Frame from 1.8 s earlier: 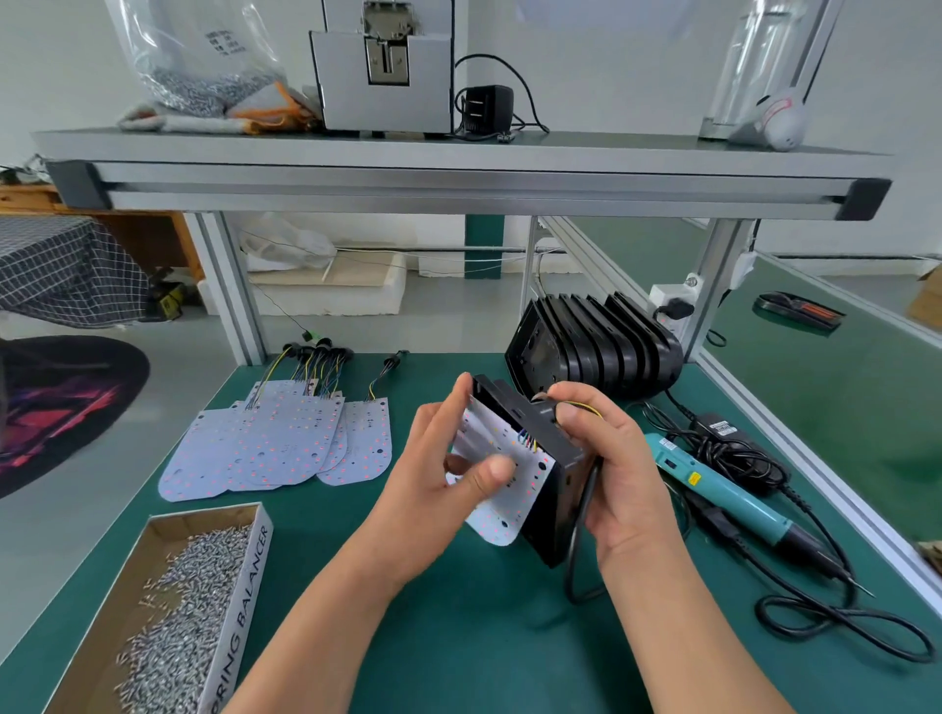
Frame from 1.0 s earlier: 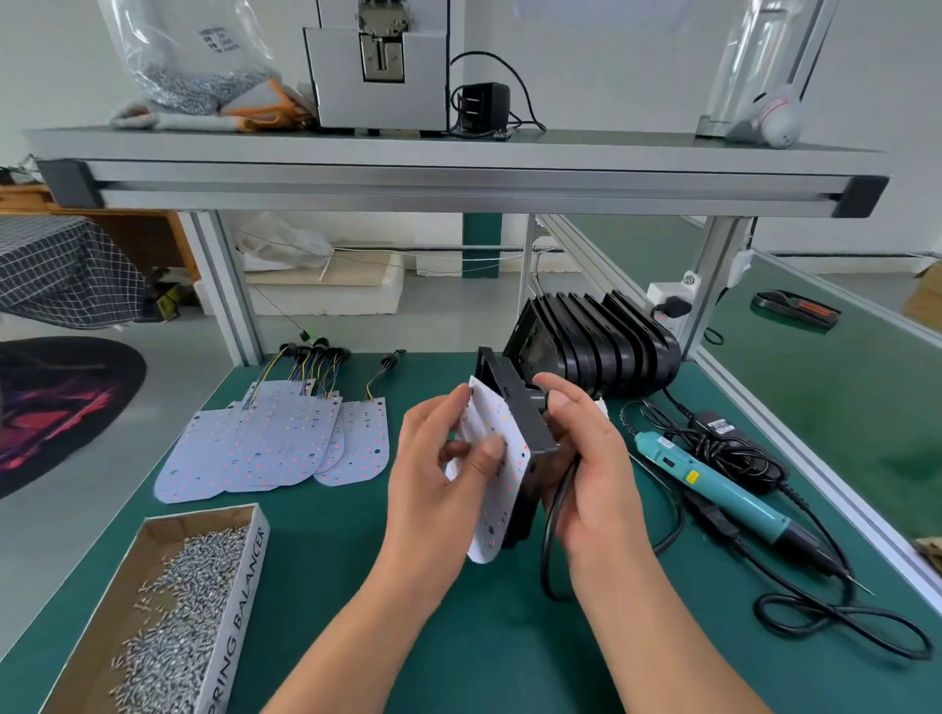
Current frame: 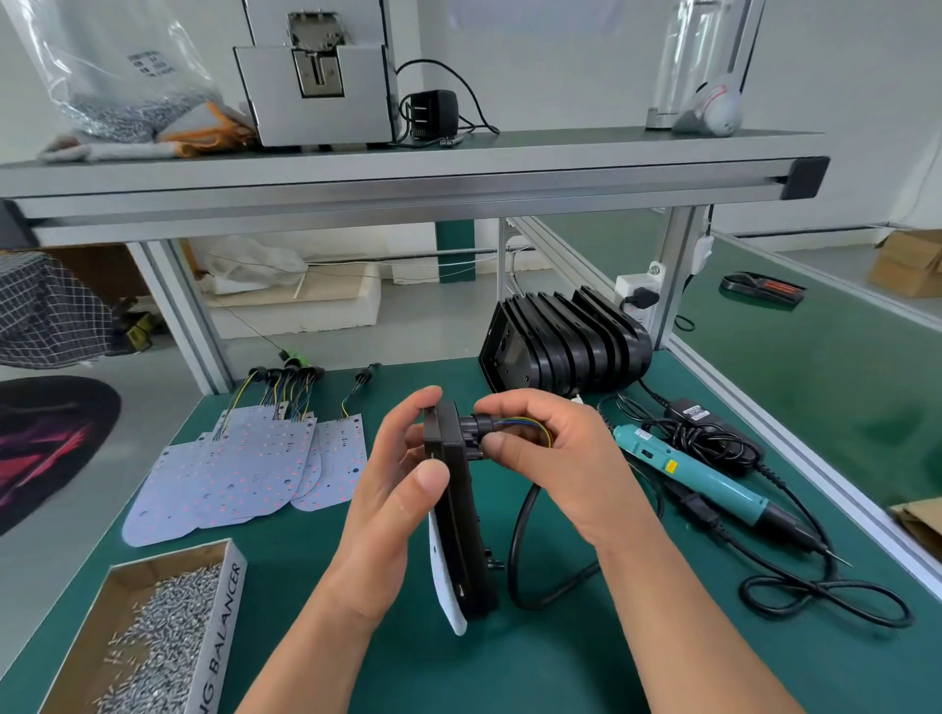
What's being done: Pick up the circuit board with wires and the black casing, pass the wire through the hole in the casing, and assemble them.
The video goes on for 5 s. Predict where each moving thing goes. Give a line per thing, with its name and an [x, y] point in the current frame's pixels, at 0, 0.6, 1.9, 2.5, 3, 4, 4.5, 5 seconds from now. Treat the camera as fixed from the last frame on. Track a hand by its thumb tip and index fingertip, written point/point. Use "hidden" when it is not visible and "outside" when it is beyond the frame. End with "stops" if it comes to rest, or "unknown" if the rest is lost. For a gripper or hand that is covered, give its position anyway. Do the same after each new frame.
white LED circuit board with wires: [440, 552] [452, 588] [445, 628] [455, 605] [453, 588] [432, 594] [431, 586] [432, 581]
black casing with cable: [459, 508] [459, 508] [457, 524] [470, 527] stops
left hand: [450, 454]/[434, 395] [439, 451]/[433, 398] [417, 435]/[451, 421] [446, 441]/[450, 410] [448, 441]/[445, 406] [416, 430]/[448, 415] [415, 431]/[452, 415] [436, 431]/[459, 414]
right hand: [484, 439]/[479, 401] [478, 436]/[476, 401] [486, 446]/[477, 411] [493, 435]/[485, 415] [493, 433]/[484, 408] [489, 443]/[479, 415] [489, 443]/[476, 418] [490, 441]/[482, 426]

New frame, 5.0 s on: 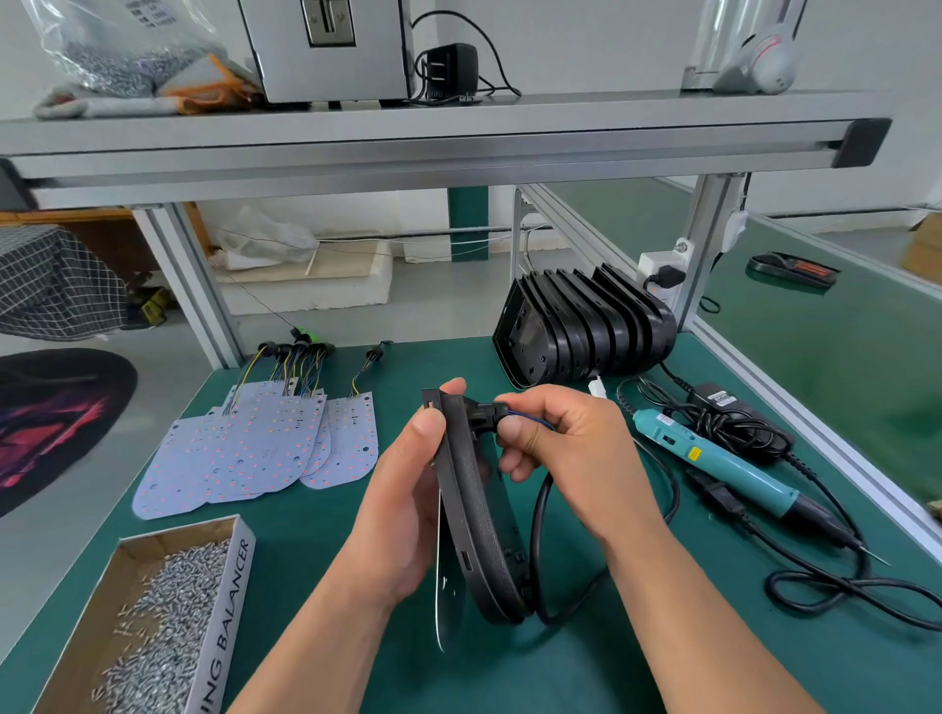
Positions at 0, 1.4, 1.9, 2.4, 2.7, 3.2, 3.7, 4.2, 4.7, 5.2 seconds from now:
white LED circuit board with wires: [445, 567] [443, 543] [449, 562] [432, 549] [443, 554] [425, 552] [419, 561] [426, 525] [459, 474] [445, 463]
black casing with cable: [480, 508] [485, 505] [480, 503] [477, 503] [481, 502] [470, 498] [473, 513] [455, 475] [494, 426] [448, 459]
left hand: [450, 411]/[474, 394] [462, 430]/[457, 378] [449, 419]/[455, 380] [451, 418]/[454, 377] [450, 414]/[460, 375] [436, 401]/[472, 397] [448, 412]/[500, 432] [420, 390]/[457, 412] [442, 435]/[462, 426] [420, 417]/[436, 430]
right hand: [506, 423]/[498, 407] [515, 412]/[503, 415] [509, 419]/[497, 398] [506, 416]/[491, 392] [511, 410]/[494, 388] [501, 417]/[494, 384] [508, 425]/[500, 408] [470, 427]/[479, 382] [533, 411]/[504, 391] [506, 433]/[482, 405]

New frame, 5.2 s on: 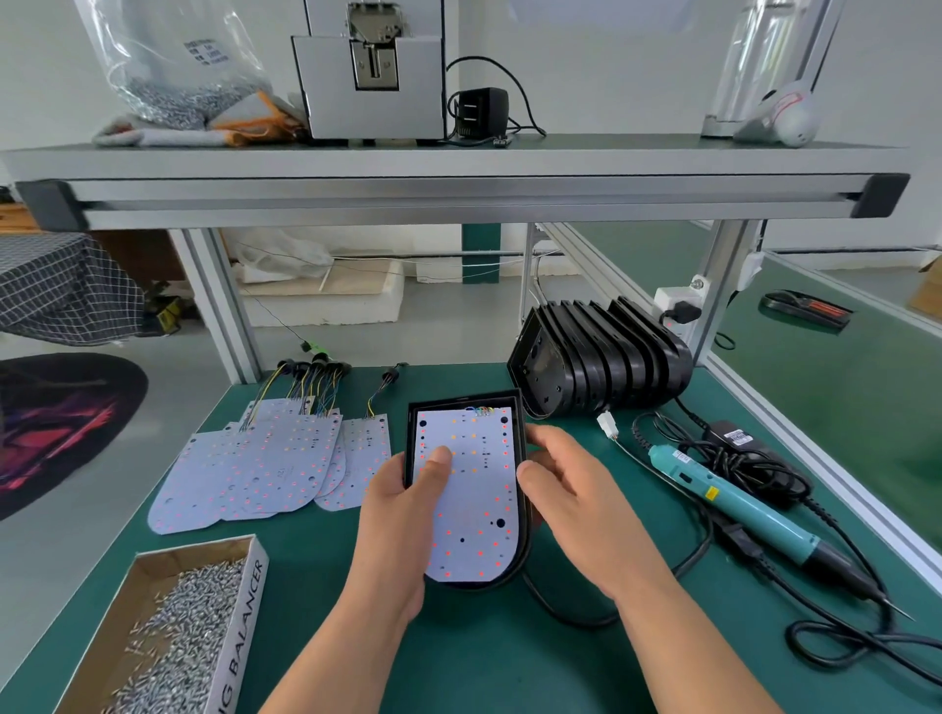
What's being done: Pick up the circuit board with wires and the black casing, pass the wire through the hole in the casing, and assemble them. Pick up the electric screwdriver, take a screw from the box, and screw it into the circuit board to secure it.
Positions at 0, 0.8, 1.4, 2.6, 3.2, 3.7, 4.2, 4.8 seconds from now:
white LED circuit board with wires: [468, 495] [497, 490] [502, 519] [516, 582] stops
black casing with cable: [471, 490] [497, 488] [500, 517] [514, 578] [505, 576] stops
teal electric screwdriver: [757, 515] [757, 515] [757, 515] [759, 521] [768, 494] [771, 430] [844, 452] [696, 421]
left hand: [440, 444]/[455, 458] [469, 476]/[478, 466] [456, 503]/[460, 506] [477, 552]/[469, 540] [465, 518]/[445, 537] [369, 443]/[375, 456] [105, 655]/[123, 634] [190, 652]/[200, 632]
right hand: [525, 465]/[502, 436] [528, 486]/[514, 426] [528, 487]/[542, 492] [720, 499]/[741, 473] [766, 503]/[745, 473] [743, 445]/[751, 422] [810, 419]/[799, 427] [662, 381]/[660, 389]

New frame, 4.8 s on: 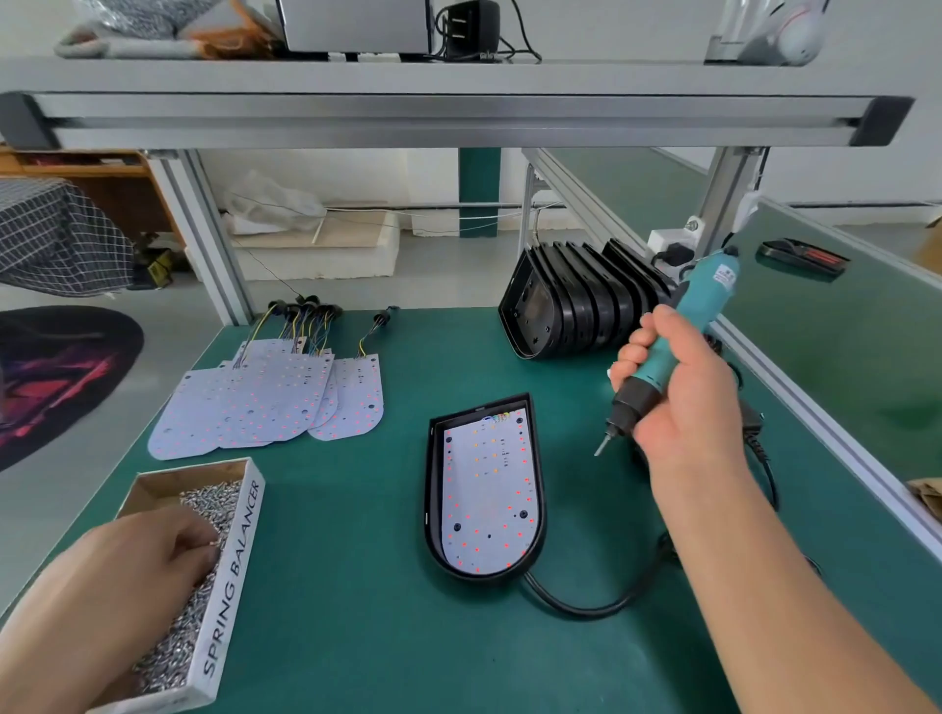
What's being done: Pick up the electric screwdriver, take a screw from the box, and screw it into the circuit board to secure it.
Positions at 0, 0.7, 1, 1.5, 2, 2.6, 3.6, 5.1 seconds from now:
teal electric screwdriver: [673, 346] [680, 368] [676, 371] [648, 359] [596, 365] [622, 365] [623, 362] [592, 383]
small silver screw: hidden hidden hidden hidden [505, 459] [512, 465] [513, 465] [503, 487]
left hand: [195, 562]/[204, 543] [181, 521]/[189, 500] [181, 511]/[184, 512] [474, 441]/[473, 450] [493, 455]/[513, 454] [497, 470]/[513, 466] [504, 471]/[510, 463] [470, 466]/[404, 492]
right hand: [644, 311]/[643, 321] [653, 345]/[654, 353] [648, 346]/[650, 354] [635, 315]/[633, 336] [646, 313]/[587, 338] [658, 320]/[606, 342] [657, 321]/[605, 346] [634, 337]/[582, 365]

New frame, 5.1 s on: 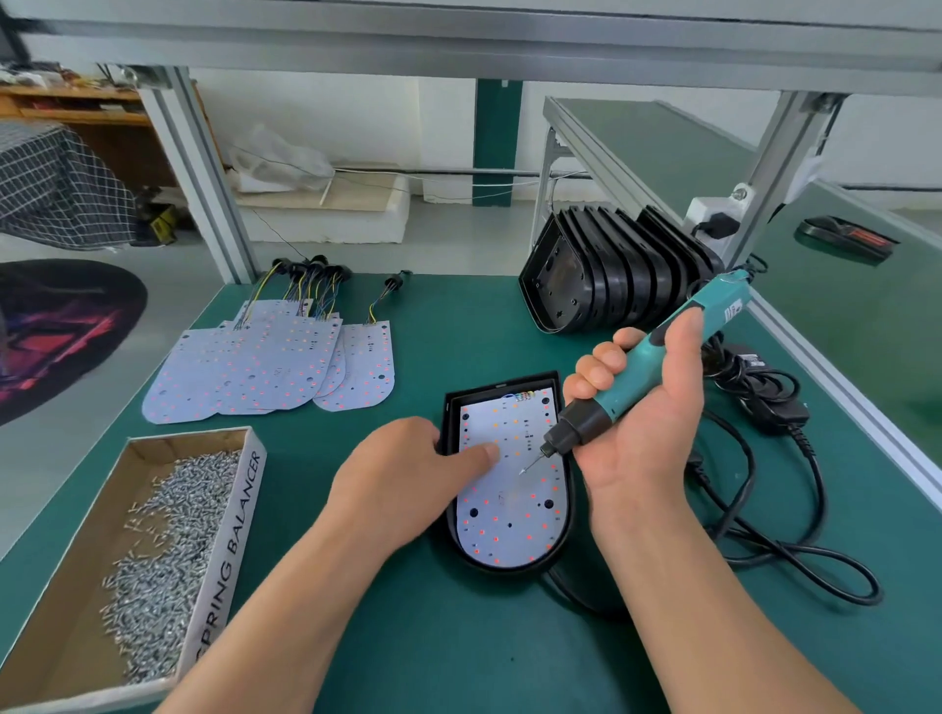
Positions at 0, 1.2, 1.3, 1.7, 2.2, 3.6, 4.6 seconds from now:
teal electric screwdriver: [648, 364] [597, 354] [589, 350] [557, 357] [558, 352] [695, 354] [688, 352]
small silver screw: [524, 471] [497, 516] [495, 518] [492, 520] [496, 520] [524, 554] [524, 554]
left hand: [490, 447]/[416, 472] [465, 438]/[414, 448] [465, 438]/[414, 447] [464, 436]/[415, 446] [466, 436]/[416, 445] [511, 414]/[513, 445] [532, 462]/[536, 449]
right hand: [688, 312]/[625, 342] [577, 330]/[541, 371] [568, 336]/[533, 376] [480, 382]/[501, 420] [491, 379]/[499, 400] [768, 308]/[674, 330] [747, 305]/[661, 329]

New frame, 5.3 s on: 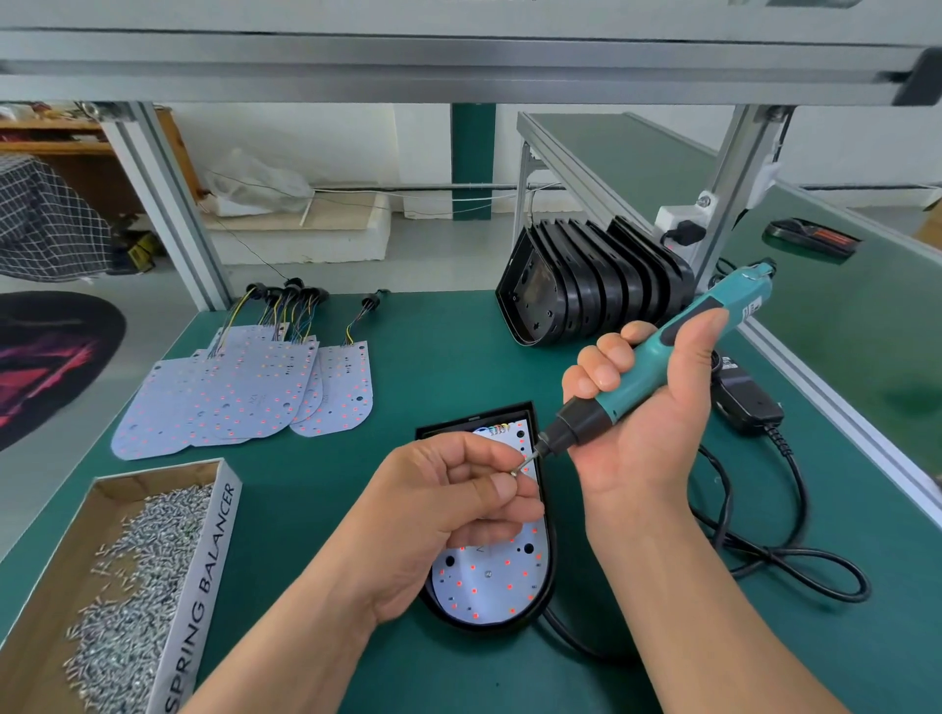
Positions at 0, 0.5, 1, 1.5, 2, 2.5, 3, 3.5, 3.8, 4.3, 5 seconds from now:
black casing with cable: [487, 523] [487, 523] [487, 523] [484, 520] [505, 530] [497, 535] stops
teal electric screwdriver: [656, 361] [657, 352] [650, 367] [665, 364] [693, 352] [680, 345] [666, 345] [646, 338] [637, 336] [621, 331] [671, 354]
small silver screw: [515, 471] [515, 470] [521, 465] [531, 457] [544, 445] [548, 456] [542, 467] [540, 472] [540, 472] [540, 471] hidden
left hand: [511, 483]/[521, 467] [511, 484]/[513, 469] [504, 482]/[507, 454] [434, 433]/[394, 425] [472, 472]/[450, 476] [476, 477]/[455, 466] [476, 479]/[455, 466] [473, 480]/[455, 468] [474, 483]/[455, 467] [473, 483]/[452, 467] [346, 419]/[347, 455]
right hand: [712, 313]/[627, 340] [699, 308]/[618, 338] [698, 317]/[624, 348] [718, 318]/[640, 345] [738, 307]/[660, 339] [690, 302]/[635, 345] [665, 307]/[615, 347] [627, 313]/[593, 356] [575, 330]/[588, 366] [618, 318]/[568, 347] [738, 323]/[640, 344]

